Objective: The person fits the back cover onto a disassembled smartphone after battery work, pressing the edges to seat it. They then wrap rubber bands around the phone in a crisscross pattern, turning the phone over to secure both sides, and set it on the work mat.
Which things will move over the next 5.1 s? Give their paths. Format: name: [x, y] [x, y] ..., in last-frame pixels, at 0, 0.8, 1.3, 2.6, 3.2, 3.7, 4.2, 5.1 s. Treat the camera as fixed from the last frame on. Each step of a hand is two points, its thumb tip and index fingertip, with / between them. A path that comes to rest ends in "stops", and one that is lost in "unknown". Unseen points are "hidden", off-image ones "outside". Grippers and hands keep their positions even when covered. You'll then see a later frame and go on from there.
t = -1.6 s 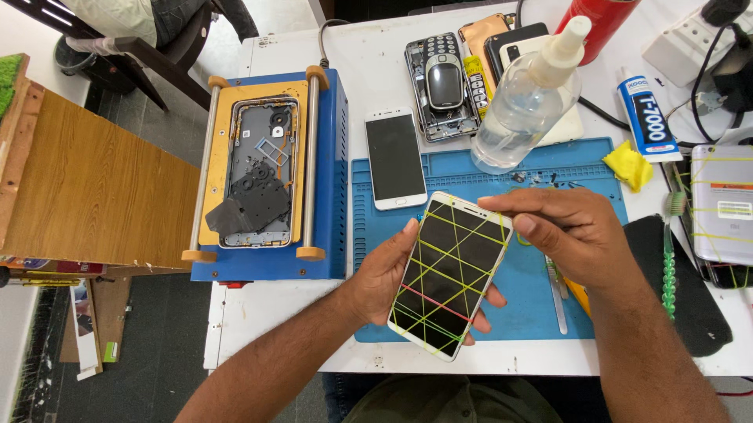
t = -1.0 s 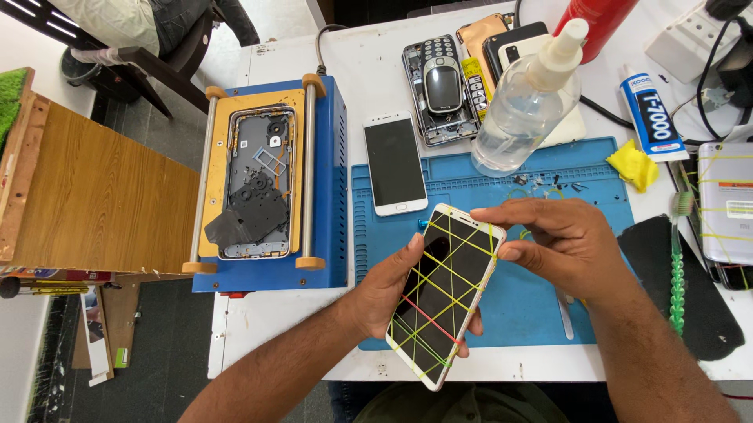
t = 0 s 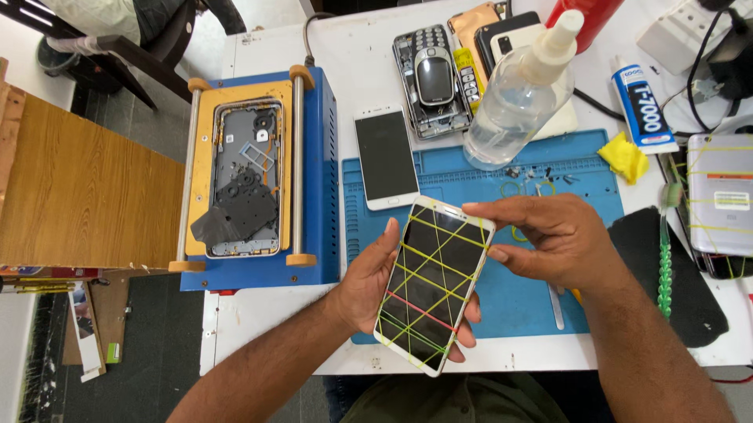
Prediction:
white and rose-gold smartphone with rubber bands: [434, 286] [435, 254] [441, 257] [456, 247] [447, 249] [451, 243] [476, 233] [478, 224]
left hand: [395, 218]/[471, 266] [424, 238]/[447, 194] [431, 247]/[442, 198] [431, 261]/[449, 209] [410, 229]/[475, 231] [417, 236]/[466, 232] [418, 270]/[473, 235] [421, 262]/[471, 235]
right hand: [493, 258]/[476, 211] [451, 251]/[447, 167] [457, 257]/[452, 177] [497, 230]/[493, 200] [485, 212]/[478, 175] [486, 209]/[478, 180] [519, 204]/[513, 191] [516, 186]/[512, 170]

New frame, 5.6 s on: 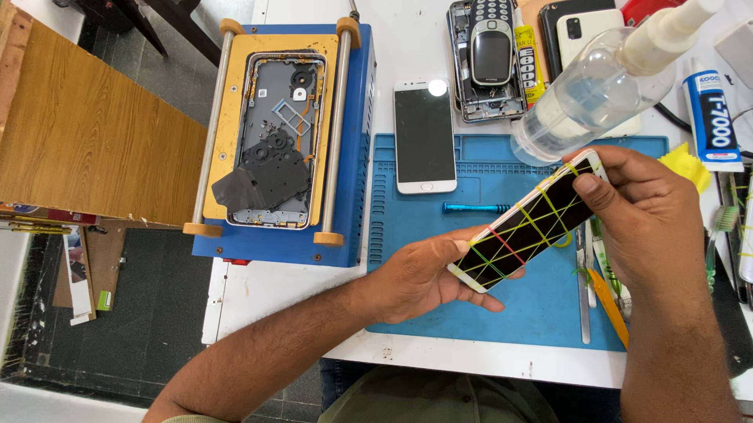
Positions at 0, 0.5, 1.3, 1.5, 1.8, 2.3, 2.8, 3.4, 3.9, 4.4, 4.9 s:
white and rose-gold smartphone with rubber bands: [527, 221] [521, 221] [522, 223] [512, 252] [496, 250] [475, 227] [477, 236] [477, 258] [473, 280] [471, 273] [471, 266]
left hand: [463, 232]/[512, 229] [445, 210]/[508, 230] [450, 216]/[513, 228] [450, 222]/[528, 250] [441, 209]/[519, 229] [424, 196]/[503, 209] [418, 199]/[509, 216] [431, 210]/[506, 244] [460, 249]/[507, 233] [465, 250]/[512, 242] [433, 209]/[514, 225]
right hand: [577, 177]/[572, 157] [593, 180]/[590, 140] [596, 185]/[593, 149] [574, 196]/[557, 163] [566, 210]/[543, 159] [532, 233]/[542, 151] [530, 231]/[537, 156] [544, 231]/[550, 189] [520, 237]/[525, 205] [549, 218]/[539, 196] [558, 196]/[557, 184]

